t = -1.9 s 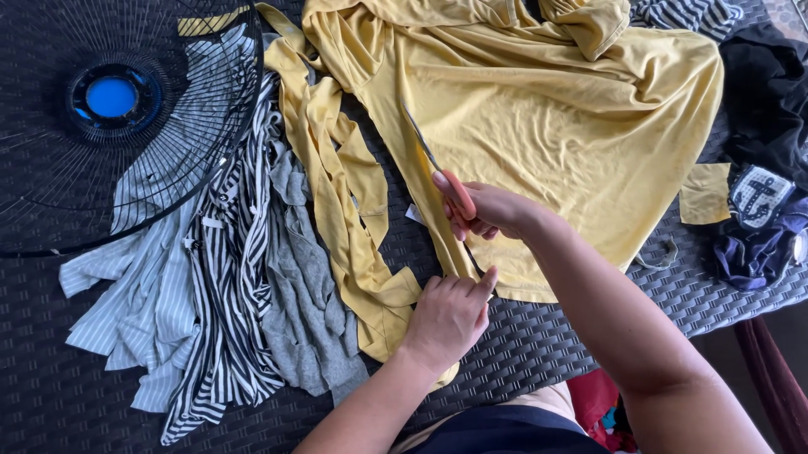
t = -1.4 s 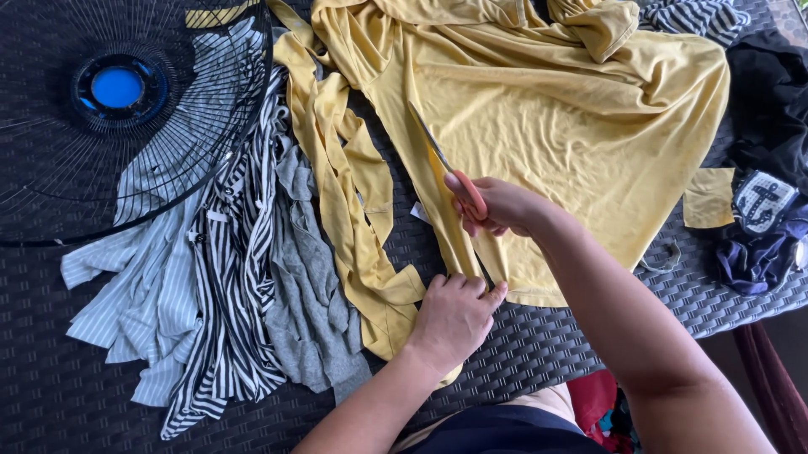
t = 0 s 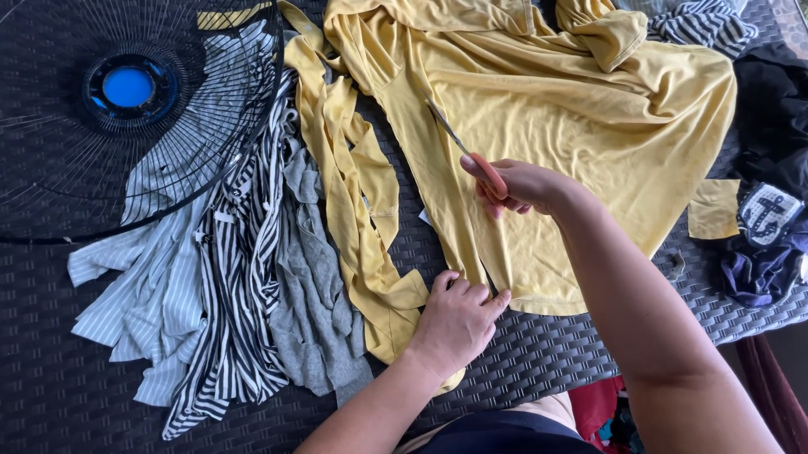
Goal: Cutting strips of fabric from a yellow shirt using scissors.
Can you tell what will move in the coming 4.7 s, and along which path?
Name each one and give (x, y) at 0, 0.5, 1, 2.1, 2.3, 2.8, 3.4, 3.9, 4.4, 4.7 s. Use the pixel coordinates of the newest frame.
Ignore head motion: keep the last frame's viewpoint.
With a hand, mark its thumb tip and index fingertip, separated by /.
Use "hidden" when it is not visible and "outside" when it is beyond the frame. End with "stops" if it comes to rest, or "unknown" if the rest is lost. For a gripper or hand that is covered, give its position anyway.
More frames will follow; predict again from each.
orange-handled scissors: (468, 158) (444, 140) (440, 138) (420, 118) (428, 119) (408, 190) (386, 140) (377, 137) (379, 140) (383, 132)
yellow fabric strip with white tag: (444, 214) (443, 213) (445, 215) (438, 220) (439, 222) (401, 155) (443, 204) stops
left hand: (494, 324)/(507, 294) (494, 325)/(508, 292) (492, 326)/(508, 294) (493, 326)/(508, 294) (494, 326)/(509, 294) (490, 319)/(501, 302) (514, 326)/(509, 308) (519, 314)/(514, 313) (524, 308)/(506, 324) (519, 313)/(516, 308)
right hand: (465, 159)/(488, 202) (434, 143)/(463, 190) (433, 139)/(453, 184) (422, 118)/(421, 164) (431, 120)/(430, 163) (423, 183)/(403, 234) (387, 134)/(354, 181) (377, 127)/(347, 169) (380, 133)/(353, 171) (380, 123)/(355, 164)

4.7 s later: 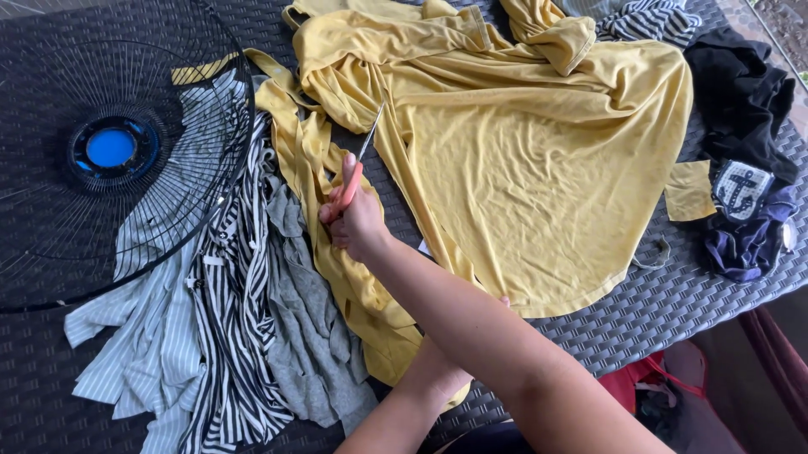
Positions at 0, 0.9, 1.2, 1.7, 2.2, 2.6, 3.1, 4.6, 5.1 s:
orange-handled scissors: (357, 164) (360, 165) (364, 160) (366, 163) (373, 154) (373, 156) (371, 157) (394, 140) (392, 150)
yellow fabric strip with white tag: (424, 219) (424, 222) (426, 223) (426, 223) (420, 214) (420, 213) (417, 214) (440, 249) (441, 254)
left hand: (505, 316)/(504, 312) (504, 316)/(503, 311) (506, 316)/(501, 312) (507, 320)/(507, 309) (506, 327)/(500, 308) (503, 327)/(502, 302) (505, 329)/(503, 307) (490, 331)/(490, 318) (491, 332)/(488, 324)
right hand: (353, 156)/(335, 197) (356, 158)/(339, 198) (360, 154)/(342, 195) (364, 156)/(345, 195) (372, 150)/(356, 191) (370, 153)/(354, 193) (370, 155)/(356, 193) (398, 138)/(383, 183) (394, 143)/(385, 189)

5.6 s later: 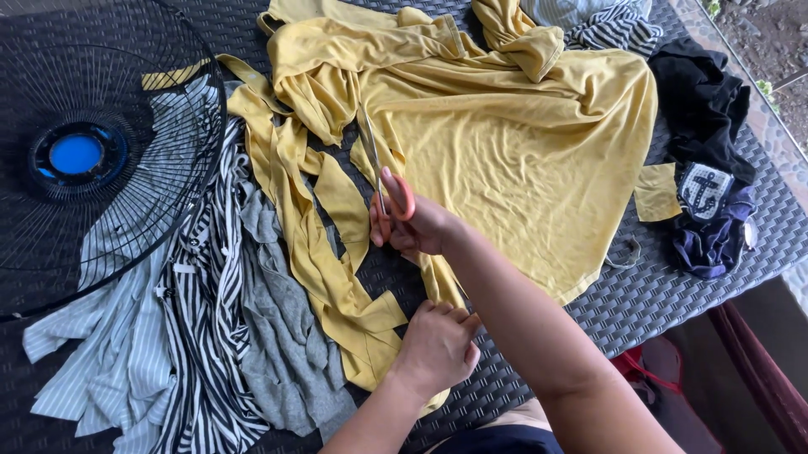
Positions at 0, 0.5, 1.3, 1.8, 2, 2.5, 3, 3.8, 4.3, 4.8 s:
orange-handled scissors: (383, 179) (381, 184) (410, 188) (409, 187) (400, 184) (384, 162) (452, 123) (517, 129) (533, 144) (481, 327)
yellow shirt: (489, 141) (497, 141) (530, 144) (521, 147) (518, 145) (518, 145) (511, 135) (518, 135) (518, 128) (505, 125)
yellow fabric strip with white tag: (433, 269) (439, 277) (384, 263) (341, 263) (327, 262) (323, 263) (333, 300) (313, 239) (324, 213) (324, 213)
left hand: (472, 341)/(474, 325) (477, 364)/(480, 355) (427, 397)/(433, 388) (368, 392)/(372, 382) (350, 399)/(354, 388) (338, 409)/(341, 398) (405, 423)/(406, 395) (254, 108)/(256, 102) (396, 109)/(354, 87) (363, 81)/(337, 55)
right hand: (390, 164)/(374, 218) (389, 171)/(376, 223) (421, 175)/(414, 231) (421, 176)/(429, 228) (414, 177)/(422, 224) (396, 156)/(403, 205) (441, 137)/(431, 153) (504, 138)/(488, 152) (518, 159)/(507, 164) (473, 340)/(472, 312)

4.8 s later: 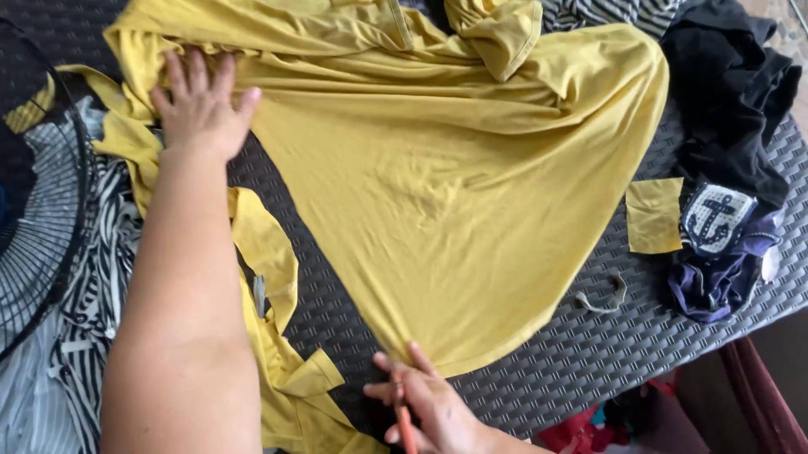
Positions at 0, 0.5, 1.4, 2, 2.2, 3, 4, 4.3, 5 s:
orange-handled scissors: (401, 406) (546, 197) (532, 194) (513, 196) (512, 219) outside (493, 433) (488, 448) (483, 430)
yellow shirt: (442, 145) (416, 168) (424, 163) (414, 184) (410, 187) (405, 200) (405, 204) stops
left hand: (261, 92)/(230, 57) (349, 87)/(316, 72) (399, 177)/(354, 113) (430, 412)/(389, 344) (413, 410)/(406, 371) (416, 372)/(412, 371) (419, 385)/(419, 380) (417, 385)/(416, 383) (422, 386)/(414, 386)
right hand: (388, 426)/(393, 385) (505, 226)/(500, 223) (503, 217)/(499, 199) (491, 214)/(496, 213) (483, 244)/(490, 242) outside (496, 452)/outside outside (484, 450)/outside

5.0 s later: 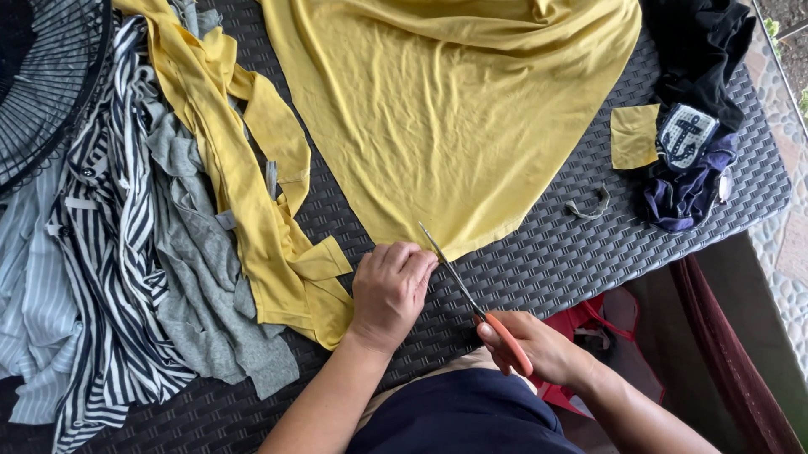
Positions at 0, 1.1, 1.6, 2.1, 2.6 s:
orange-handled scissors: (480, 311) (440, 250) (433, 233) (432, 221) (417, 200)
right hand: (481, 325)/(497, 355) (448, 265)/(461, 300) (438, 240)/(450, 280) (430, 229)/(440, 267) (416, 207)/(430, 245)

